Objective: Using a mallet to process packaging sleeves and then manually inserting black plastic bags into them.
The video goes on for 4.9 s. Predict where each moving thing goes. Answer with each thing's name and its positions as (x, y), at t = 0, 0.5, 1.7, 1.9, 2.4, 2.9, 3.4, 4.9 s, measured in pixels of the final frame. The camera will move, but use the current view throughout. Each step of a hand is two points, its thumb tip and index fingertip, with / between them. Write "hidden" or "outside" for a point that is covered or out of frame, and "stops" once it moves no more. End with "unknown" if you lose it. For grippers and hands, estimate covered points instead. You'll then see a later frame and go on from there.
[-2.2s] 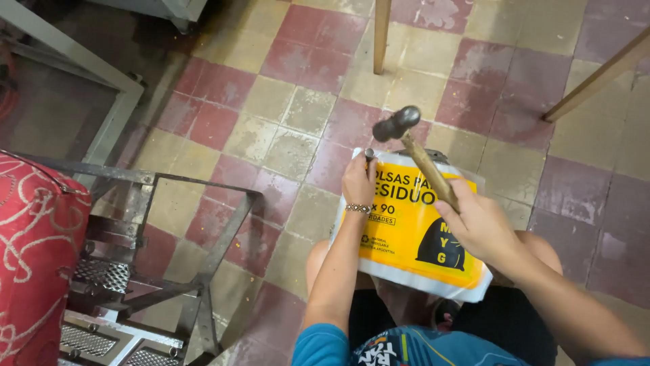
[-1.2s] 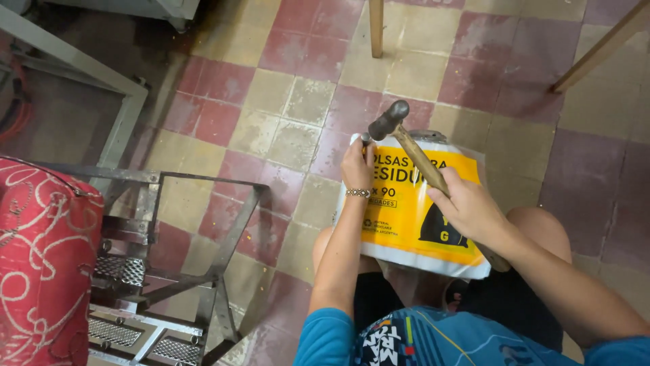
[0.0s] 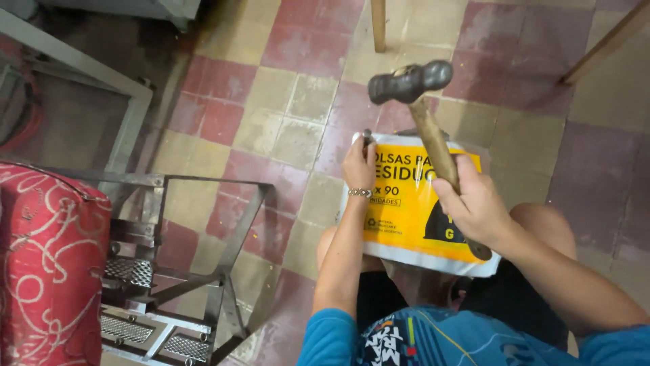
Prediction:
ball-peen hammer with wooden handle: (435, 144) (395, 132) (397, 133) (387, 136) (448, 135) outside outside outside
small metal hole punch: (367, 136) (356, 139) (349, 129) (344, 130) (298, 108) hidden hidden outside
stack of yellow printed sleeves: (418, 203) (421, 201) (410, 205) (408, 205) (410, 174) hidden hidden outside
left hand: (375, 143)/(370, 142) (366, 144)/(364, 138) (362, 151)/(352, 142) (357, 149)/(349, 143) (352, 157)/(352, 146) unknown
right hand: (439, 181)/(443, 171) (387, 141)/(381, 138) (387, 144)/(384, 147) (381, 148)/(381, 147) (479, 182)/(473, 152) unknown

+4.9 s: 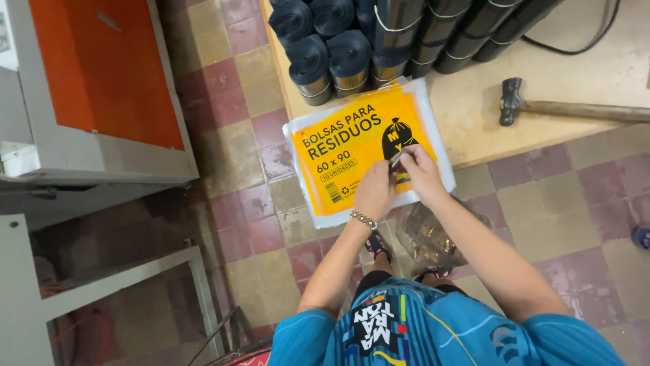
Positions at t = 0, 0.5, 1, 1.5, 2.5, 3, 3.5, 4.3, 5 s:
small metal hole punch: (397, 159) (455, 101) (463, 115) stops
stack of yellow printed sleeves: (364, 150) (367, 152) (364, 150) (352, 155) (442, 250) outside outside outside outside
left hand: (395, 175)/(390, 172) (387, 204)/(384, 185) (391, 217)/(377, 185) (310, 175)/(287, 170) (410, 256)/(406, 242) outside/(643, 317) outside outside outside
right hand: (402, 155)/(399, 152) (448, 105)/(462, 99) (410, 144)/(441, 136) (390, 153)/(414, 146) (476, 256)/(468, 240) outside outside outside outside

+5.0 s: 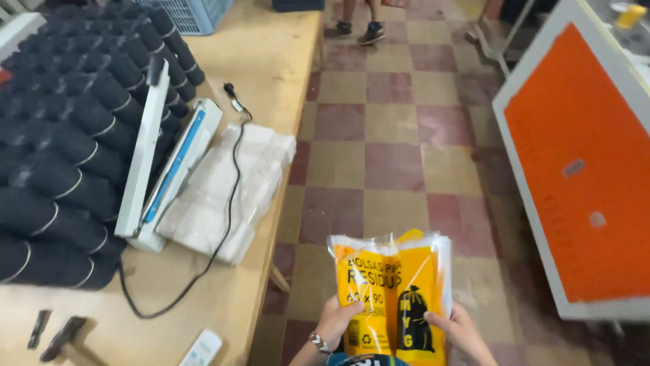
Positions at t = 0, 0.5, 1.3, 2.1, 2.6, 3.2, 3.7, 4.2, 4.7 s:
stack of yellow printed sleeves: (390, 300) (414, 149) (350, 53) (260, 27) (263, 71) (247, 68) stops
folded black plastic bags: hidden outside outside outside outside outside outside (294, 31) (292, 22)
left hand: (363, 305)/(360, 296) (391, 143)/(389, 141) (340, 38)/(336, 41) (249, 21)/(240, 25) (244, 64)/(232, 70) (240, 51)/(222, 48) (266, 17)/(268, 24) (279, 29)/(272, 31) (264, 33)/(261, 32)
right hand: (426, 315)/(424, 304) (436, 140)/(436, 141) (368, 29)/(363, 34) outside (289, 13)/(281, 14) outside (291, 1)/outside (288, 15)/(277, 6) outside/(285, 3)

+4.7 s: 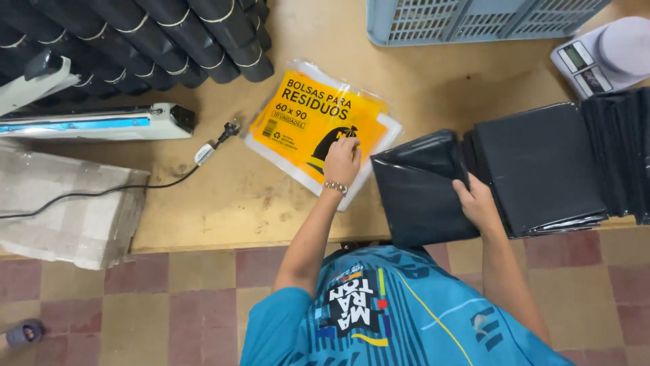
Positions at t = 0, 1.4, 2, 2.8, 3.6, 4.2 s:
folded black plastic bags: (425, 189) (411, 192) (411, 188) (362, 189) (376, 206) (360, 171)
yellow printed plastic sleeve: (323, 122) (321, 122) (320, 124) (317, 116) (343, 168) (368, 141)
left hand: (359, 150)/(359, 144) (351, 151)/(348, 151) (351, 154)/(347, 155) (327, 169)/(316, 156) (324, 221)/(319, 223) (374, 189)/(349, 154)
right hand: (457, 179)/(452, 170) (440, 185)/(441, 182) (438, 179)/(440, 179) (388, 139)/(395, 134) (409, 183)/(411, 186) (397, 159)/(391, 151)

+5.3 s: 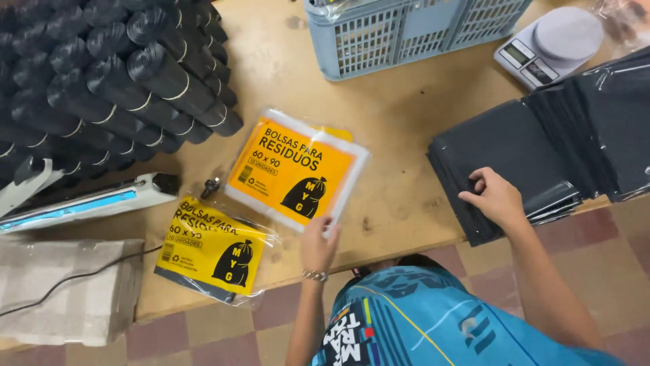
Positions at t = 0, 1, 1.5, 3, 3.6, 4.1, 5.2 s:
folded black plastic bags: (500, 165) (396, 215) (421, 209) (322, 160) (421, 171) (372, 218) (377, 240)
yellow printed plastic sleeve: (295, 171) (295, 171) (295, 165) (263, 158) (286, 165) (286, 160) (335, 200)
left hand: (337, 226)/(330, 219) (367, 203)/(366, 191) (326, 186)/(326, 186) (289, 180)/(292, 178) (328, 191)/(327, 191) (344, 191)/(336, 177) (317, 259)/(317, 256)
right hand: (462, 195)/(473, 179) (413, 195)/(413, 178) (448, 190)/(444, 187) (325, 137)/(324, 132) (450, 149)/(453, 152) (386, 195)/(379, 188) (406, 213)/(417, 223)

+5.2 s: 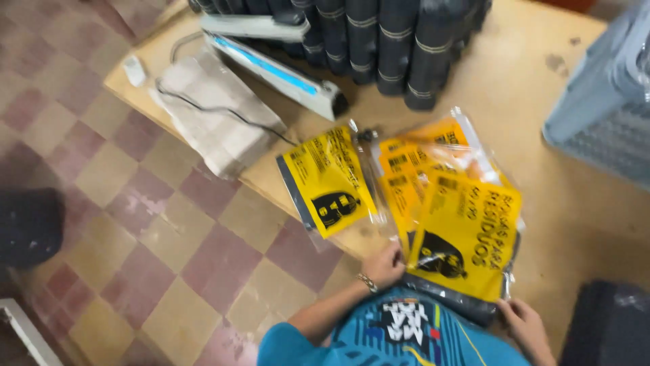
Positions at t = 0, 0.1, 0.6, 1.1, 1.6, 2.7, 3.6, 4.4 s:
folded black plastic bags: (457, 297) (461, 282) (496, 242) (399, 238) (327, 234) (324, 246) (346, 282) (336, 249)
yellow printed plastic sleeve: (465, 236) (478, 229) (541, 201) (461, 281) (365, 194) (346, 205) (336, 233) (352, 200)
left hand: (401, 263)/(401, 261) (417, 249)/(416, 248) (470, 259)/(473, 240) (441, 201)/(456, 193) (322, 153)/(327, 150) (318, 185)/(305, 180) (309, 244)/(301, 243) (309, 189)/(299, 178)
right hand: (499, 300)/(500, 317) (521, 275)/(514, 277) (590, 230)/(582, 242) (574, 249)/(534, 263) (448, 220)/(440, 203) (376, 218)/(397, 213) (363, 241)/(390, 221) (390, 221)/(396, 218)

